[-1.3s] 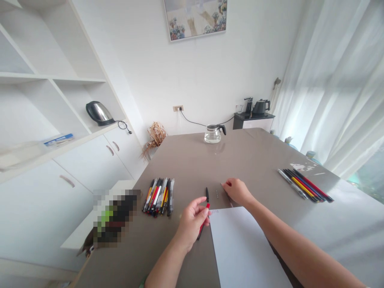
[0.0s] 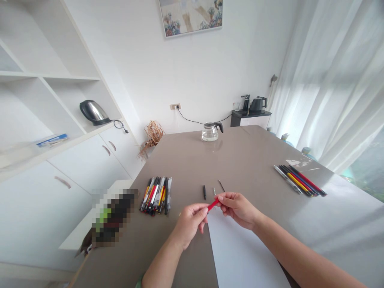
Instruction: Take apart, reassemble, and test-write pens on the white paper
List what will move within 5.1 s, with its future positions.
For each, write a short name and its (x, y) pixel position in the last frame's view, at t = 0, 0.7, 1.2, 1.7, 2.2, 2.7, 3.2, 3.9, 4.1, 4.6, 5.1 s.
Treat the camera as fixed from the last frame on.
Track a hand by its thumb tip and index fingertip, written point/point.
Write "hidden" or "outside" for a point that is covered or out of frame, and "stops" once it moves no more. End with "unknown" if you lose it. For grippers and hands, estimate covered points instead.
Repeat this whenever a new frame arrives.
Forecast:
red pen barrel: (211, 206) (202, 204) (201, 205) (200, 203) (201, 200) (199, 197) (200, 196) (197, 200) (196, 200) (191, 198) (189, 198)
short white pen cam piece: hidden hidden hidden hidden (217, 193) (232, 187) stops
black pen top with clip: (197, 210) (194, 199) (191, 198) (188, 198) hidden hidden hidden (207, 210) (208, 210) (208, 211) (228, 187)
left hand: (208, 208)/(213, 207) (202, 203)/(201, 201) (200, 202)/(201, 204) (197, 201)/(198, 202) (197, 201)/(197, 201) (195, 200)/(200, 199) (196, 200)/(202, 200) (203, 204)/(205, 207) (202, 202)/(204, 206) (199, 200)/(200, 204) (193, 197)/(195, 200)
right hand: (221, 198)/(218, 202) (214, 209)/(212, 211) (214, 210)/(212, 213) (215, 205)/(210, 208) (223, 193)/(218, 192) (234, 188)/(232, 189) (235, 182)/(233, 187) (207, 214)/(211, 220) (208, 214)/(209, 225) (208, 214)/(207, 225) (225, 188)/(221, 185)

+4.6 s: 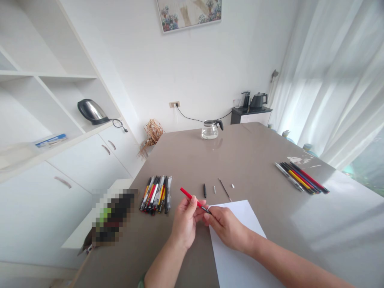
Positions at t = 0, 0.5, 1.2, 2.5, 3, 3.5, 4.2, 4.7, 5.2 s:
red pen barrel: (191, 198) (188, 197) (195, 199) (198, 202) (213, 204) (211, 201) (209, 200) (204, 202) (201, 196)
black pen top with clip: (208, 211) (228, 186) (240, 183) stops
slim white pen plunger: hidden hidden hidden hidden hidden hidden hidden (216, 202) (237, 177)
left hand: (199, 199)/(200, 203) (193, 197)/(194, 199) (199, 200)/(201, 203) (203, 203)/(206, 205) (211, 209)/(215, 211) (198, 201)/(205, 196) (202, 203)/(203, 199) (201, 203)/(202, 200) (196, 200)/(198, 197)
right hand: (208, 213)/(208, 224) (226, 187)/(221, 184) (242, 183)/(245, 189) (213, 217)/(213, 225) (220, 196)/(216, 190) (221, 196)/(218, 199) (220, 195)/(217, 198) (219, 198)/(215, 200) (240, 178)/(238, 176)

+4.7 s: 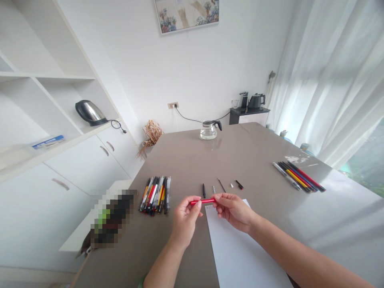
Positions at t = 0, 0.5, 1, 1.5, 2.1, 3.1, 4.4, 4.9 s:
red pen barrel: (203, 202) (200, 196) (198, 194) (199, 194) (214, 198) (259, 181) stops
slim white pen plunger: (215, 202) (236, 176) (247, 184) stops
left hand: (200, 203)/(201, 200) (195, 200)/(197, 197) (194, 199)/(197, 197) (195, 200)/(200, 199) (213, 211)/(218, 216) (218, 233)/(219, 220) stops
right hand: (218, 197)/(214, 200) (239, 178)/(236, 176) (251, 185)/(251, 189) (250, 177)/(254, 186) (218, 200)/(216, 205) (257, 181)/(262, 184) (238, 227)/(243, 225) (238, 223)/(245, 226)

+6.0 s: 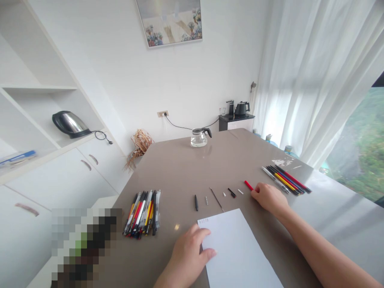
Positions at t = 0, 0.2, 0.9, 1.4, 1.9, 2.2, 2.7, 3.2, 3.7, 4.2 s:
red pen barrel: (251, 189) (251, 183) (205, 230) (200, 235) (204, 236) (207, 238) (202, 233) (204, 235) (203, 232) (196, 226)
slim white pen plunger: (241, 191) (241, 191) (241, 191) (241, 191) (241, 193) (237, 195) (226, 201) (217, 223) (216, 219) (218, 216)
left hand: (212, 253)/(213, 235) (212, 253)/(213, 235) (209, 232)/(212, 237) (204, 228)/(204, 235) (210, 239)/(209, 236) (208, 241)/(211, 237) (206, 236)/(209, 233) (209, 237)/(212, 232) (205, 231)/(208, 226) (193, 221)/(197, 219)
right hand: (255, 192)/(258, 196) (253, 187)/(256, 192) (218, 242)/(214, 245) (247, 187)/(247, 191) (244, 192)/(244, 195) (246, 189)/(246, 191) (230, 207)/(226, 202) (224, 226)/(215, 225) (224, 226)/(216, 223) (223, 221)/(220, 223)

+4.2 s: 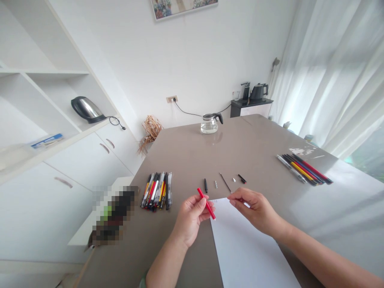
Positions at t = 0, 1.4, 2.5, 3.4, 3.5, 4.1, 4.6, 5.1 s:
red pen barrel: (206, 204) (208, 204) (199, 199) (202, 201) (202, 201) (204, 200) (208, 202) (211, 205)
black pen top with clip: (242, 178) (242, 178) (222, 205) (215, 212) (215, 212) (215, 212) (211, 214) (212, 215)
left hand: (204, 199)/(207, 198) (210, 205)/(210, 201) (200, 196)/(201, 197) (203, 198)/(204, 199) (203, 198)/(204, 199) (208, 201)/(207, 198) (210, 204)/(211, 198) (214, 206)/(216, 203)
right hand: (234, 201)/(230, 204) (249, 178)/(244, 177) (226, 209)/(225, 211) (218, 217)/(220, 219) (218, 216)/(220, 219) (219, 215)/(220, 214) (234, 190)/(232, 191) (237, 181)/(234, 182)

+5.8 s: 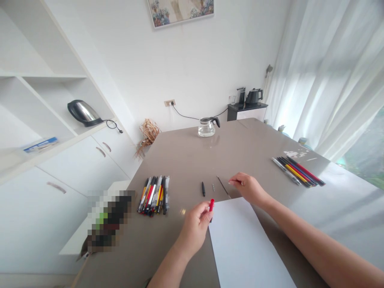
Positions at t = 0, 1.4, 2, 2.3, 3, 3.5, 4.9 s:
red pen barrel: (211, 210) (210, 209) (202, 202) (207, 205) (217, 214) (217, 213) (208, 207)
short white pen cam piece: (230, 182) (227, 184) (229, 175) (227, 181) (217, 201) (217, 202) hidden
black pen top with clip: (211, 221) (209, 221) (208, 215) (210, 220) (214, 228) (214, 228) hidden
left hand: (213, 212)/(216, 207) (212, 212)/(214, 207) (204, 206)/(206, 197) (208, 210)/(211, 201) (218, 219)/(223, 208) (217, 219)/(222, 208) (211, 213)/(212, 205)
right hand: (233, 182)/(230, 186) (231, 185)/(231, 188) (235, 177)/(232, 174) (232, 183)/(229, 178) (224, 200)/(218, 203) (224, 201)/(217, 204) (235, 190)/(233, 193)

